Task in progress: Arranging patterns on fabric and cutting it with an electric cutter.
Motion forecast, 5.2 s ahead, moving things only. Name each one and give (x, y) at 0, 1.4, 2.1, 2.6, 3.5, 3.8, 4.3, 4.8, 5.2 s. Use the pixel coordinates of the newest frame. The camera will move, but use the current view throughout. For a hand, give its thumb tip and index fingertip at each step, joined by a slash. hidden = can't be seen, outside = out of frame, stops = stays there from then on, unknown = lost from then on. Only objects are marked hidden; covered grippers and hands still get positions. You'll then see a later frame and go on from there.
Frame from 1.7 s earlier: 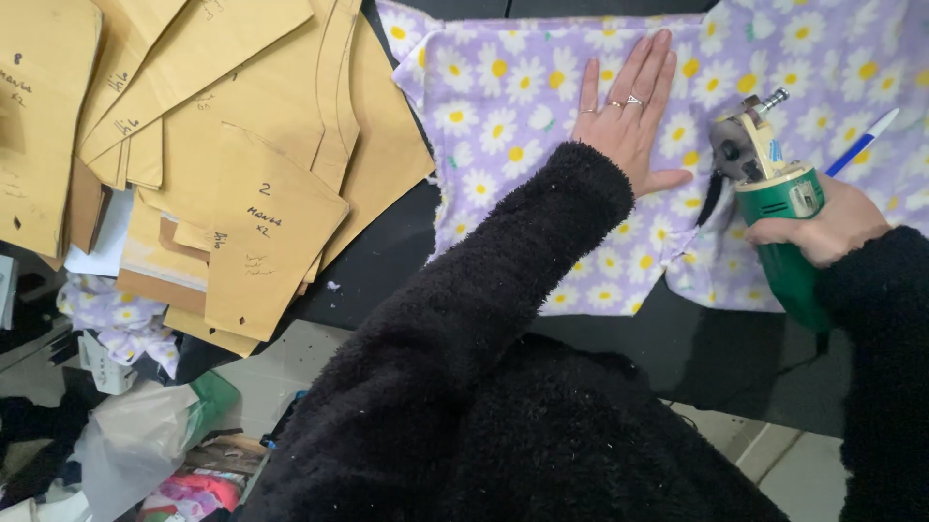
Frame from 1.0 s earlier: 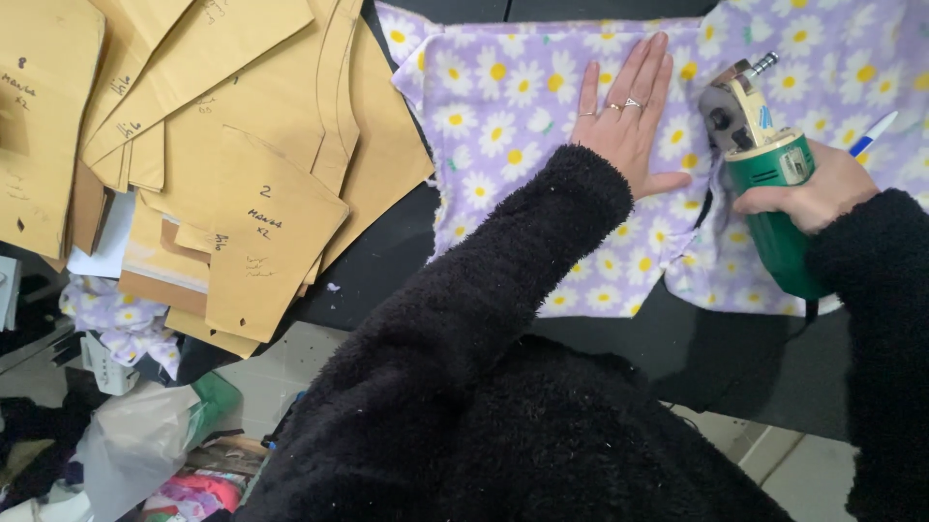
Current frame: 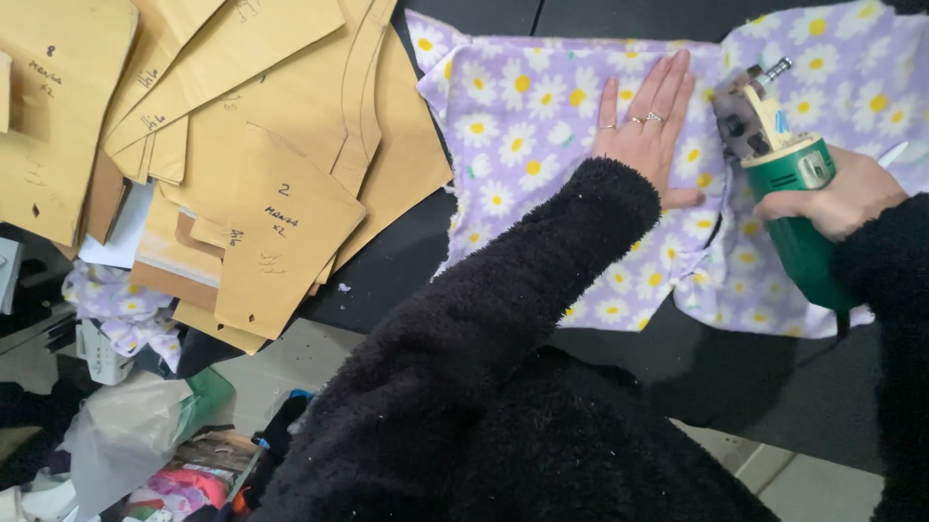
green electric rotary cutter: (788, 177) (790, 402) (727, 333) (712, 335) (687, 323) (675, 317) (654, 306) (625, 295) (592, 286)
left hand: (695, 200)/(684, 70) (699, 204)/(699, 81) (551, 350)/(581, 332) (555, 349)/(579, 328) (554, 348)/(581, 328) (553, 347)/(579, 330) (551, 344)/(574, 333) stops
right hand: (758, 216)/(778, 174) (770, 432)/(765, 375) (735, 385)/(731, 317) (721, 384)/(713, 316) (695, 373)/(690, 302) (683, 367)/(681, 297) (662, 354)/(660, 284) (635, 343)/(633, 272) (603, 336)/(600, 267)

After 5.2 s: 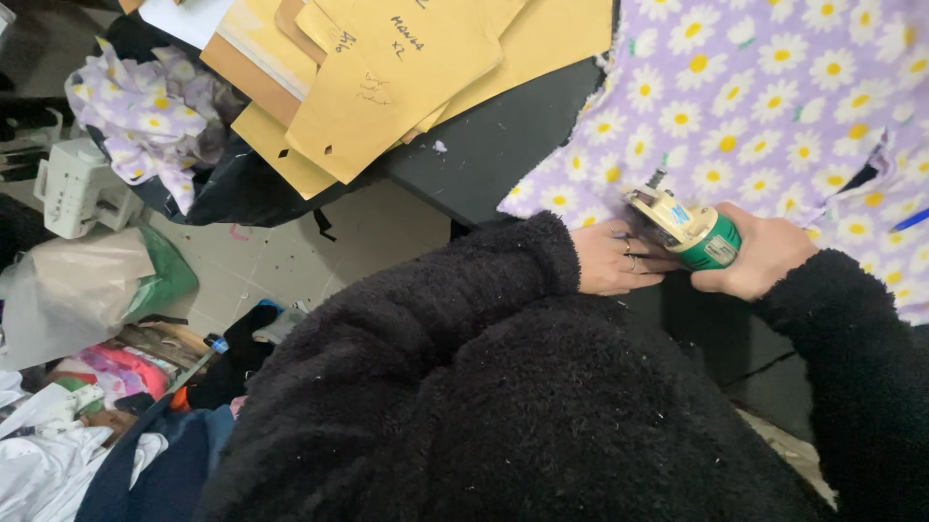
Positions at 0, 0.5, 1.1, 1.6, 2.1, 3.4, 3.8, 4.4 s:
green electric rotary cutter: (697, 235) (668, 215) (625, 195) (608, 182) (706, 201) (737, 256) (701, 296) (611, 282)
stack of tan paper patterns: (396, 52) (396, 52) (396, 52) (396, 52) (396, 52) (364, 21) (406, 3) (406, 3)
left hand: (628, 285)/(660, 273) (622, 287)/(657, 273) (620, 286)/(654, 273) (622, 285)/(655, 276) (492, 242)/(496, 239) outside (665, 74)/(709, 39) (598, 178)/(601, 162)
right hand: (698, 283)/(707, 220) (670, 265)/(675, 201) (628, 243)/(637, 181) (611, 230)/(621, 171) (664, 244)/(676, 203) (701, 285)/(715, 259) (668, 293)/(687, 269) (581, 289)/(604, 275)

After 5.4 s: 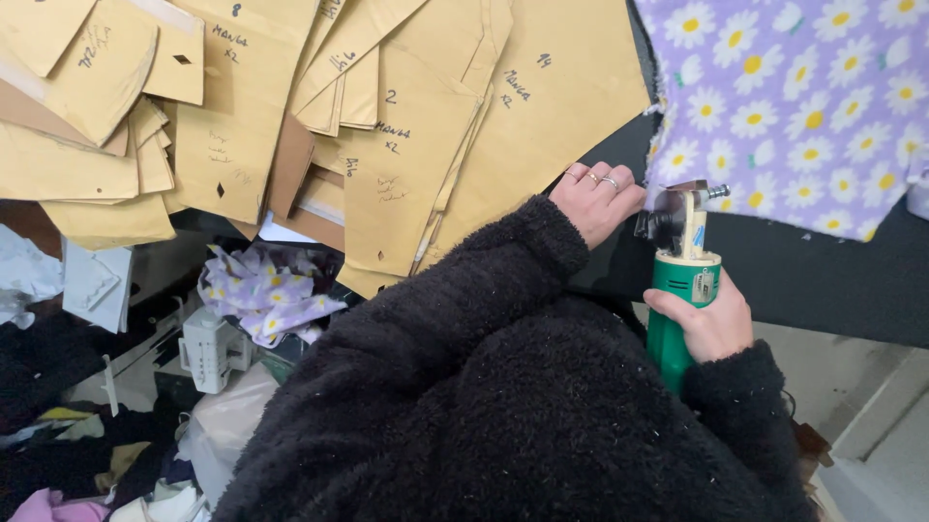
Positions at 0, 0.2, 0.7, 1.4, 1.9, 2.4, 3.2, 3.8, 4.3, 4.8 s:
green electric rotary cutter: (684, 284) (688, 280) (691, 261) (703, 232) (707, 212) (707, 193) (708, 187) (714, 305) outside outside
lilac daisy fabric panel: (784, 94) (784, 94) (784, 94) (784, 94) (784, 94) (784, 94) (784, 94) (784, 94) (871, 15) (825, 61)
lilac daisy fabric remnant: (919, 188) (919, 188) (919, 188) (919, 188) (919, 188) (919, 188) (919, 188) (919, 188) (919, 188) outside
thin lilac fabric strip: hidden hidden hidden (655, 169) (655, 169) (655, 169) (632, 118) (622, 45) stops
left hand: (637, 203)/(632, 196) (638, 203)/(629, 198) (639, 206)/(630, 201) (635, 209)/(629, 204) (633, 215)/(629, 206) (629, 219)/(628, 208) (598, 140)/(591, 127) (727, 29)/outside (842, 204)/(889, 165) (831, 212)/(854, 203)
right hand: (653, 296)/(676, 272) (656, 289)/(679, 267) (659, 272)/(685, 249) (666, 242)/(687, 223) (670, 222)/(689, 204) (671, 205)/(689, 194) (673, 205)/(695, 185) (707, 342)/(724, 297) outside outside

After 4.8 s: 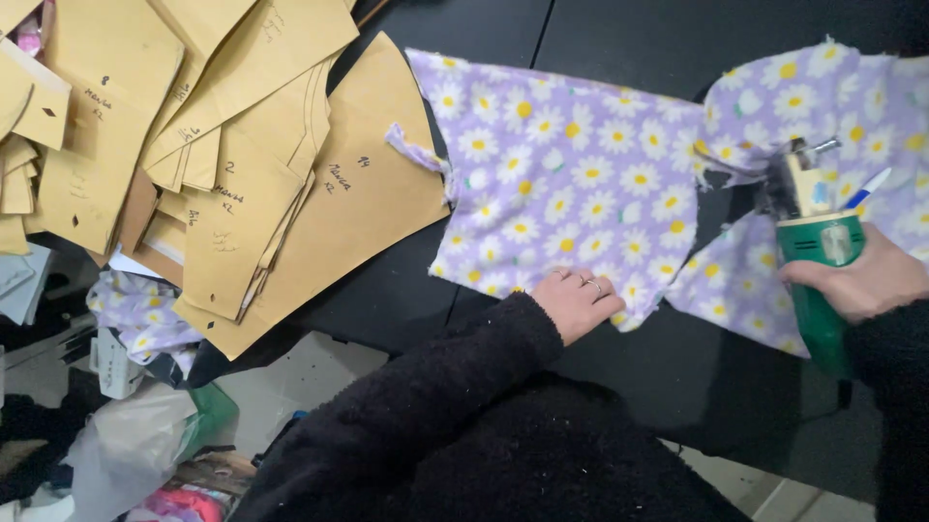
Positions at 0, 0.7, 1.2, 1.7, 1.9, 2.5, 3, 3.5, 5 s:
green electric rotary cutter: (817, 246) (769, 281) (760, 264) (756, 245) (756, 236) (757, 210) (758, 186) (753, 164) (773, 399)
lilac daisy fabric panel: (569, 186) (562, 193) (567, 192) (567, 192) (567, 192) (567, 192) (567, 192) (567, 192) (511, 197)
lilac daisy fabric remnant: (842, 181) (809, 130) stops
left hand: (597, 310)/(614, 305) (676, 202)/(693, 136) (669, 221)/(668, 136) (669, 223)/(666, 134) (671, 223)/(668, 134) (672, 224)/(669, 133) (673, 223)/(671, 132) (672, 223)/(670, 134) (539, 299)/(534, 279)
right hand: (783, 285)/(800, 260) (745, 311)/(775, 268) (734, 294)/(769, 250) (727, 276)/(767, 234) (724, 267)/(760, 229) (721, 240)/(749, 206) (724, 218)/(749, 190) (718, 191)/(731, 168) (738, 407)/(735, 399)

